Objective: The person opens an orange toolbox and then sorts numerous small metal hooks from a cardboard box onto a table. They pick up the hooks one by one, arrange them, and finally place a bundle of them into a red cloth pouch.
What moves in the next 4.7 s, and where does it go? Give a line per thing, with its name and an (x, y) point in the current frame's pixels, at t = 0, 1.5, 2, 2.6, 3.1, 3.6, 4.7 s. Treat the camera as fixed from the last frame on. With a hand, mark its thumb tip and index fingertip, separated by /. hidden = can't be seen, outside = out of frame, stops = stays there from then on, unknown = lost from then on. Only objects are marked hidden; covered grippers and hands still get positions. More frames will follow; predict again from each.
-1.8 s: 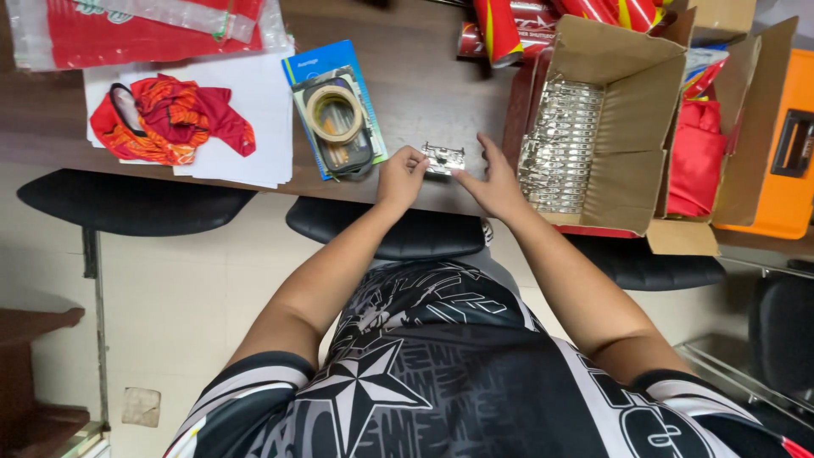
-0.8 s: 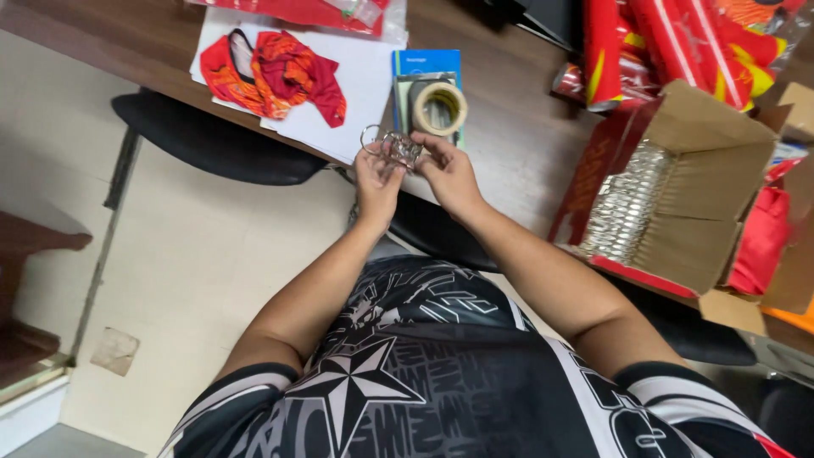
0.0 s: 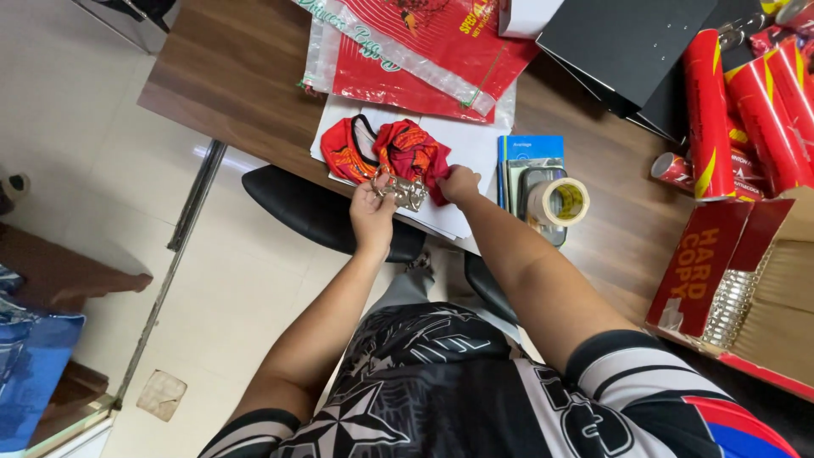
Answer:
silver metal lever-arch binder clip: (403, 192) (504, 180) (503, 188) (501, 192) (495, 191) (498, 209) (502, 220)
red and orange jersey-print cloth: (387, 151) (450, 180) (444, 178) (441, 184) (441, 181) stops
left hand: (391, 193)/(383, 181) (508, 200)/(509, 147) (500, 200)/(493, 164) (510, 216)/(503, 153) (504, 212)/(497, 147) (504, 228)/(495, 148) (505, 232)/(508, 181)
right hand: (436, 178)/(448, 167) (511, 169)/(522, 155) (521, 151)/(511, 144) (496, 182)/(496, 151) (496, 179)/(493, 156) (516, 180)/(504, 146) (518, 154)/(533, 122)

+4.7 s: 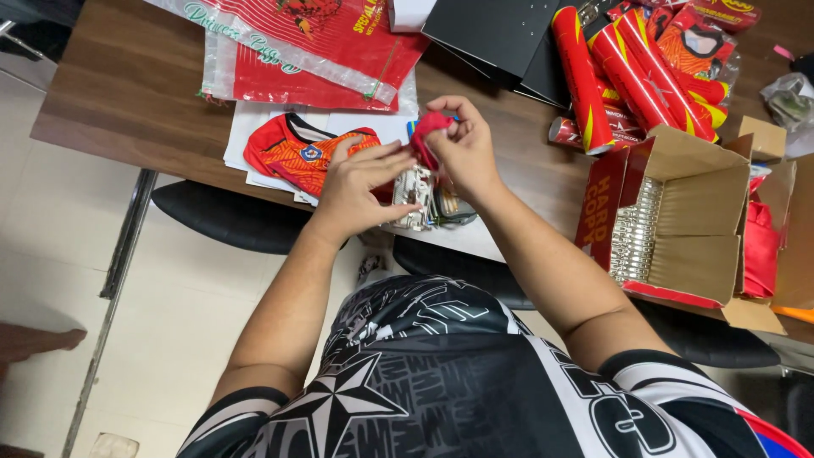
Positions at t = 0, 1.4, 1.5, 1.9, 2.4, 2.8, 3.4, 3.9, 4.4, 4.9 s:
silver metal lever-arch binder clip: (412, 196) (386, 131) (386, 136) (391, 157) (394, 143) (391, 142) (392, 152) (400, 173) (386, 155) (401, 165)
red and orange jersey-print cloth: (336, 155) (359, 159) (360, 161) (361, 166) (367, 170) (368, 170) (373, 168) (361, 150) (401, 180) (412, 193)
left hand: (417, 208)/(413, 159) (401, 144)/(352, 137) (402, 155)/(346, 134) (398, 185)/(383, 137) (410, 176)/(379, 149) (406, 170)/(374, 148) (412, 170)/(384, 160) (390, 180)/(391, 170) (394, 172)/(375, 160) (413, 184)/(382, 168)
right hand: (422, 134)/(432, 103) (415, 149)/(415, 107) (416, 148)/(420, 117) (426, 142)/(416, 119) (411, 142)/(412, 110) (411, 149)/(419, 111) (431, 140)/(447, 109) (419, 142)/(414, 115) (456, 129)/(458, 87) (440, 148)/(446, 91)

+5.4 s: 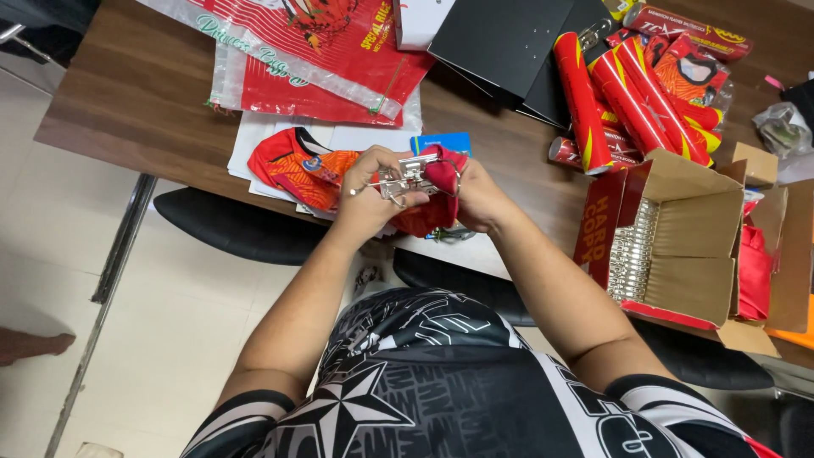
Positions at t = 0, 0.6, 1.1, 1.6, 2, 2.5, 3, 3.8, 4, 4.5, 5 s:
silver metal lever-arch binder clip: (410, 177) (423, 171) (425, 181) (419, 148) (381, 152) (372, 160) (414, 165) (400, 167) (409, 162) (412, 147) (419, 166)
red and orange jersey-print cloth: (417, 210) (418, 210) (412, 212) (422, 204) (408, 186) (409, 192) (433, 167) (427, 174) (434, 183) (428, 188) (432, 197)
left hand: (426, 198)/(399, 173) (439, 190)/(423, 164) (429, 191)/(418, 162) (427, 176)/(399, 126) (364, 138)/(372, 114) (386, 160)/(375, 125) (414, 189)/(406, 129) (416, 188)/(388, 131) (407, 184)/(391, 117) (427, 176)/(385, 101) (427, 190)/(416, 139)
right hand: (435, 169)/(423, 164) (451, 181)/(441, 162) (453, 161)/(435, 156) (432, 163)/(429, 158) (410, 179)/(393, 160) (413, 181)/(396, 157) (434, 149)/(428, 141) (414, 171)/(405, 154) (434, 159)/(418, 140) (444, 138)/(439, 130) (438, 156)/(433, 147)

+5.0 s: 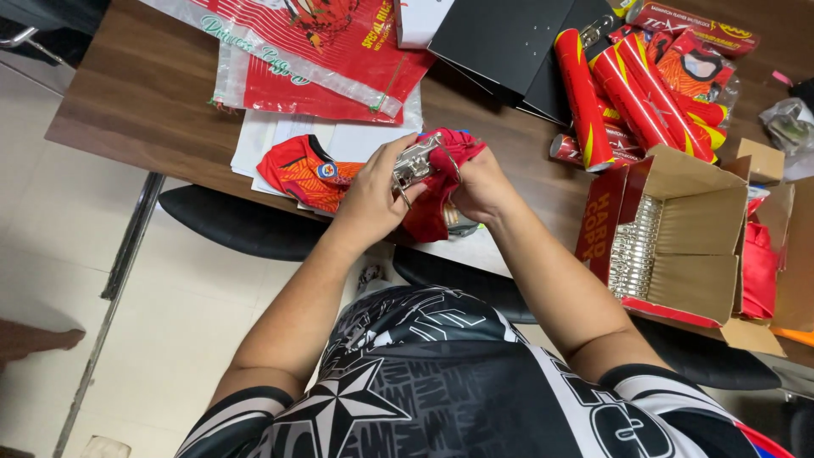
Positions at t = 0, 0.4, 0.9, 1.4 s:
silver metal lever-arch binder clip: (416, 164) (396, 153) (414, 202) (427, 214)
red and orange jersey-print cloth: (430, 195) (420, 189) (429, 192) (408, 198)
left hand: (424, 188)/(413, 137) (403, 182)/(398, 136) (415, 200)/(406, 175) (432, 218)/(428, 180)
right hand: (435, 154)/(430, 145) (454, 155)/(440, 152) (426, 189)/(414, 178) (405, 201)/(398, 184)

